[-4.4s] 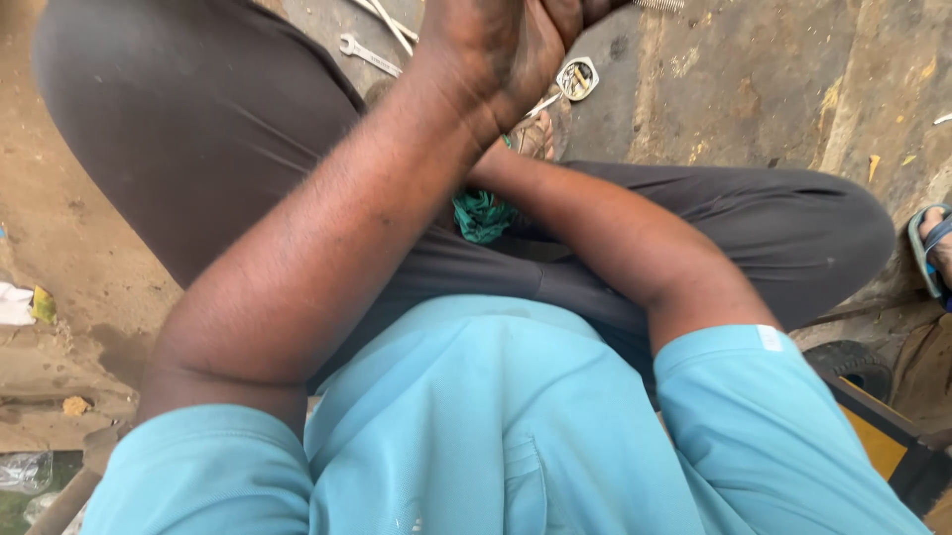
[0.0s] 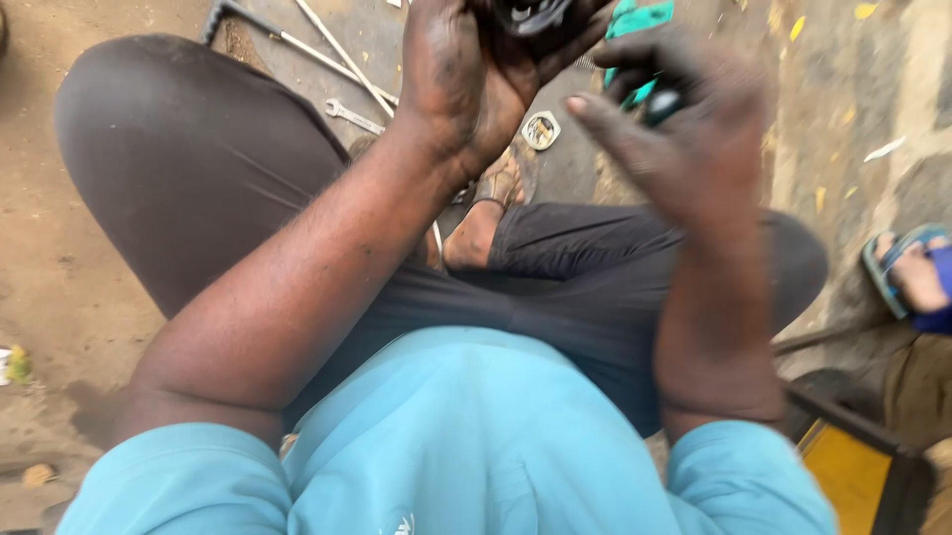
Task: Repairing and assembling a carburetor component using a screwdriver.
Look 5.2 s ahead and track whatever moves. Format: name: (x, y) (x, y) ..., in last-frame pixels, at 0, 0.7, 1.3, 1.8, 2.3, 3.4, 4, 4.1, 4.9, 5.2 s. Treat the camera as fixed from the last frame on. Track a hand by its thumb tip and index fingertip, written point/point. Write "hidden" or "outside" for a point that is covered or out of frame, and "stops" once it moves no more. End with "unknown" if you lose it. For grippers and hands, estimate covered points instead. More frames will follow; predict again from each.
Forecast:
black carburetor diaphragm slide: (533, 15) (544, 55) (552, 73) (551, 55) (549, 43) (560, 41) (555, 36) (556, 25) (560, 33) (561, 39)
green-handled screwdriver: (657, 106) (705, 22) (663, 10) (605, 45) (595, 46) (623, 4) (624, 7) (653, 30) outside (642, 10)
small orange plastic retainer: hidden outside outside (545, 18) hidden hidden hidden hidden hidden hidden
left hand: outside (509, 14)/(572, 26) (515, 43)/(582, 55) (510, 25)/(558, 32) (511, 9)/(554, 25) (520, 8)/(583, 19) outside/(575, 7) outside/(574, 2) outside/(579, 7) outside/(581, 16)
right hand: (569, 98)/(605, 54) (647, 12)/outside outside (550, 28)/outside (541, 31)/(549, 11) (642, 36)/(706, 5) (645, 36)/(707, 11) (695, 67)/(758, 48) (642, 17)/outside (679, 24)/(747, 6)

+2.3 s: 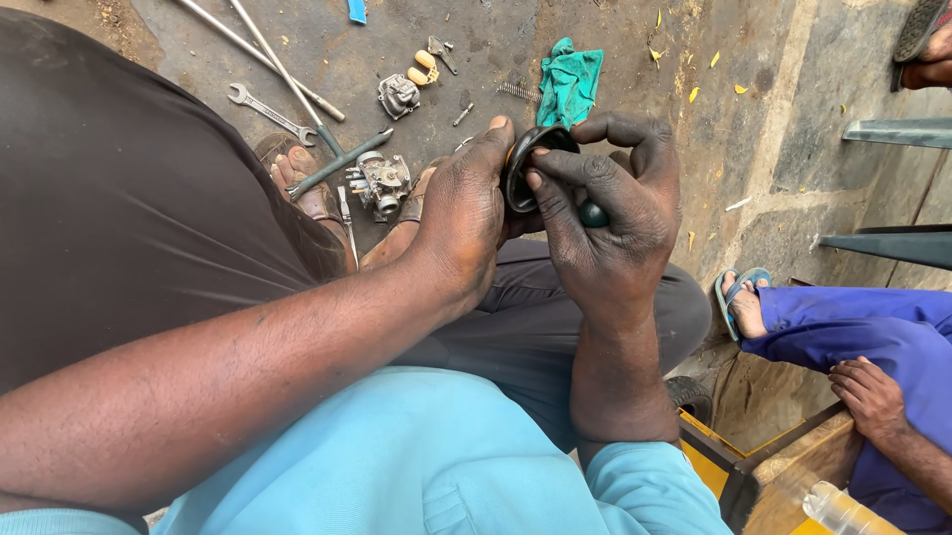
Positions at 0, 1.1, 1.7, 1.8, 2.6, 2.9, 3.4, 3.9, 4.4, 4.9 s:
black carburetor diaphragm slide: (533, 169) (545, 172) (542, 168) (545, 157) (549, 167) (548, 175) (536, 152) (548, 170) (556, 183) (592, 189)
green-handled screwdriver: (592, 214) (645, 242) (641, 245) (661, 251) (639, 235) (654, 250) (696, 256) (562, 263) (560, 268) hidden
left hand: (495, 123)/(540, 148) (507, 128)/(573, 150) (503, 120)/(568, 139) (501, 117)/(568, 133) (513, 117)/(573, 141) (515, 116)/(573, 153) (497, 91)/(534, 109) (576, 175)/(569, 134) (564, 206)/(591, 181) (599, 171)/(577, 150)
right hand: (531, 173)/(546, 161) (672, 293)/(756, 302) (678, 300)/(755, 307) (714, 321)/(787, 335) (687, 300)/(764, 309) (718, 300)/(798, 314) (813, 212)/(793, 203) (563, 131)/(539, 124) (572, 136)/(549, 149) unknown

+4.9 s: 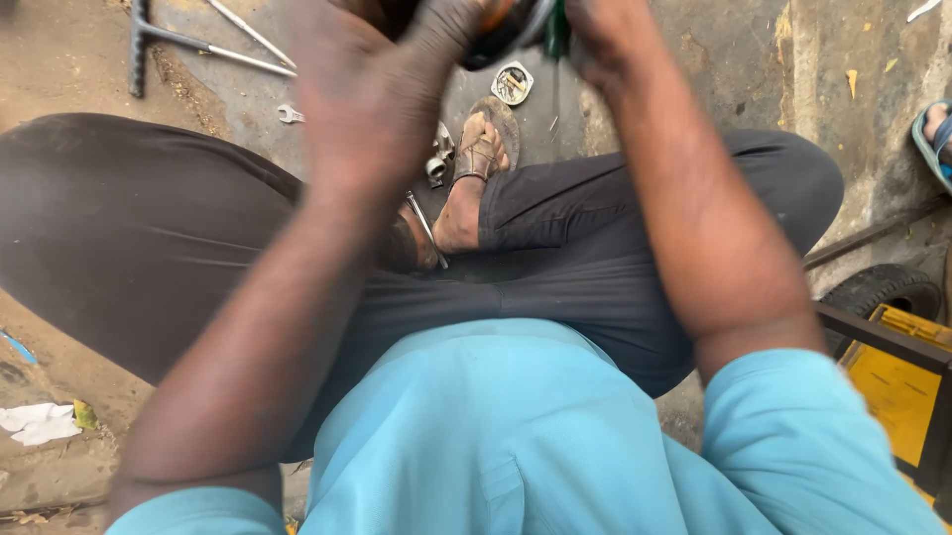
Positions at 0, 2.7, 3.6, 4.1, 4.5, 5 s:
black carburetor diaphragm slide: (503, 27) (436, 7) (503, 48) (509, 57) (502, 75) (505, 66)
left hand: outside outside (445, 14)/(509, 21) (454, 12)/(510, 19) (454, 22)/(503, 25) (452, 20)/(506, 34)

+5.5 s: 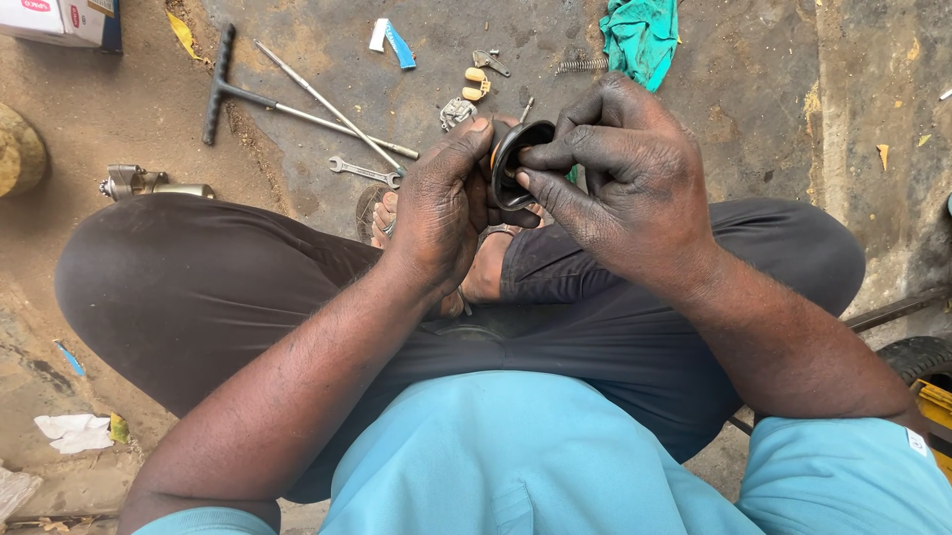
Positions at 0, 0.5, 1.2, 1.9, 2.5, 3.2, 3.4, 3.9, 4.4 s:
right hand: (527, 184)/(535, 158) (522, 186)/(528, 159) (522, 180)/(529, 155) (515, 156)/(535, 133) (515, 149)/(530, 132) (508, 158)/(521, 140) (509, 157)/(523, 139) stops

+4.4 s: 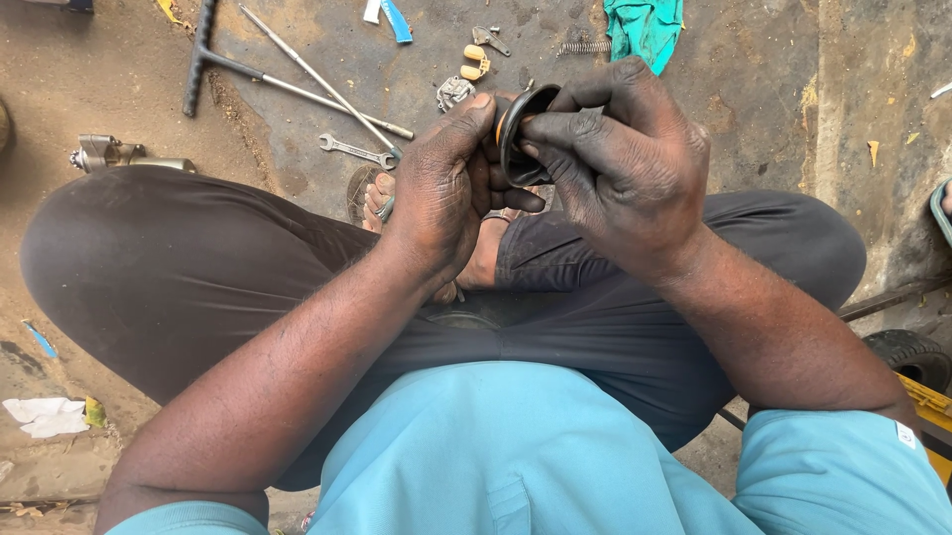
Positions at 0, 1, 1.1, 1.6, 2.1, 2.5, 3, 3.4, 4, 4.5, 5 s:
black carburetor diaphragm slide: (522, 135) (519, 138) (519, 140) (528, 136) (531, 138) (524, 136) (522, 155) (552, 133) (530, 134) (489, 109) (429, 91)
small orange plastic retainer: hidden hidden hidden hidden hidden hidden hidden hidden (631, 38) (581, 66) (522, 100)
left hand: (474, 101)/(524, 112) (474, 103)/(522, 110) (476, 104)/(523, 113) (479, 102)/(523, 128) (482, 104)/(536, 129) (469, 100)/(535, 109) (492, 105)/(551, 125) (552, 158)/(535, 70) (556, 162)/(547, 108) (543, 144)/(530, 107) (502, 120)/(500, 82)
right hand: (523, 141)/(531, 125) (518, 145)/(526, 128) (518, 148)/(526, 130) (528, 149)/(538, 130) (532, 150)/(551, 131) (548, 173)/(569, 112) (530, 186)/(542, 138) (560, 112)/(576, 104) (647, 31)/outside (536, 137)/(585, 67) unknown

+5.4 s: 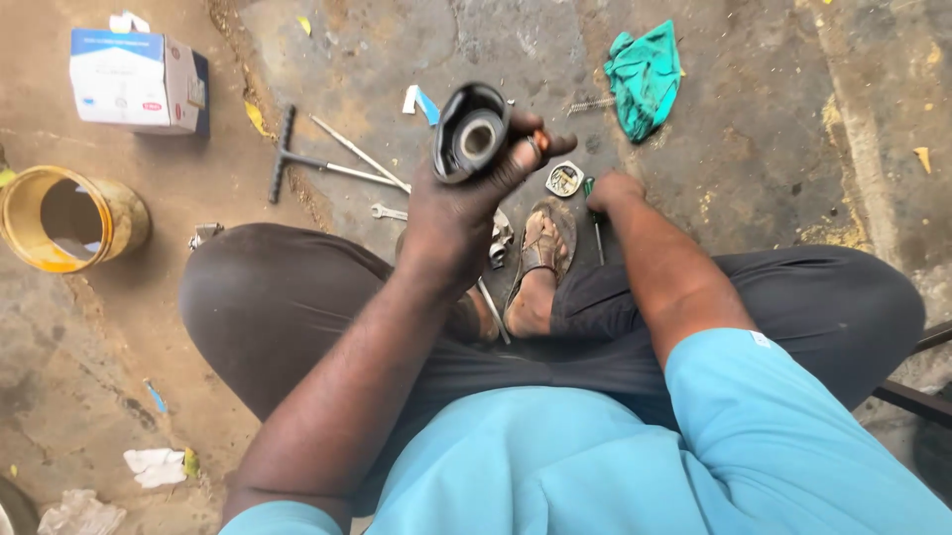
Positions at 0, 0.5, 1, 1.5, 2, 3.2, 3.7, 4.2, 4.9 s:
black carburetor diaphragm slide: (472, 134) (482, 136) (410, 148) (420, 161) (456, 183) (492, 178) (563, 224) (550, 206) (392, 162)
green-handled screwdriver: (593, 211) (694, 115) (748, 284) (700, 237) (680, 290) (737, 278) (670, 289) (697, 278) (610, 286)
small orange plastic retainer: (540, 141) (551, 138) (493, 143) (496, 149) (527, 171) (564, 211) (617, 249) (618, 231) (478, 129)
left hand: (530, 156)/(525, 123) (549, 166)/(538, 123) (487, 162)/(473, 119) (492, 175)/(482, 131) (532, 204)/(511, 153) (552, 231)/(539, 185) (622, 271)/(594, 216) (614, 259)/(585, 202) (467, 158)/(462, 119)
right hand: (596, 203)/(604, 190) (643, 16)/(646, 20) (735, 220)/(743, 195) (707, 219)/(722, 190) (638, 217)/(642, 179) (639, 228)/(649, 196) (586, 267)/(615, 234) (604, 253)/(618, 218) (588, 251)/(582, 220)

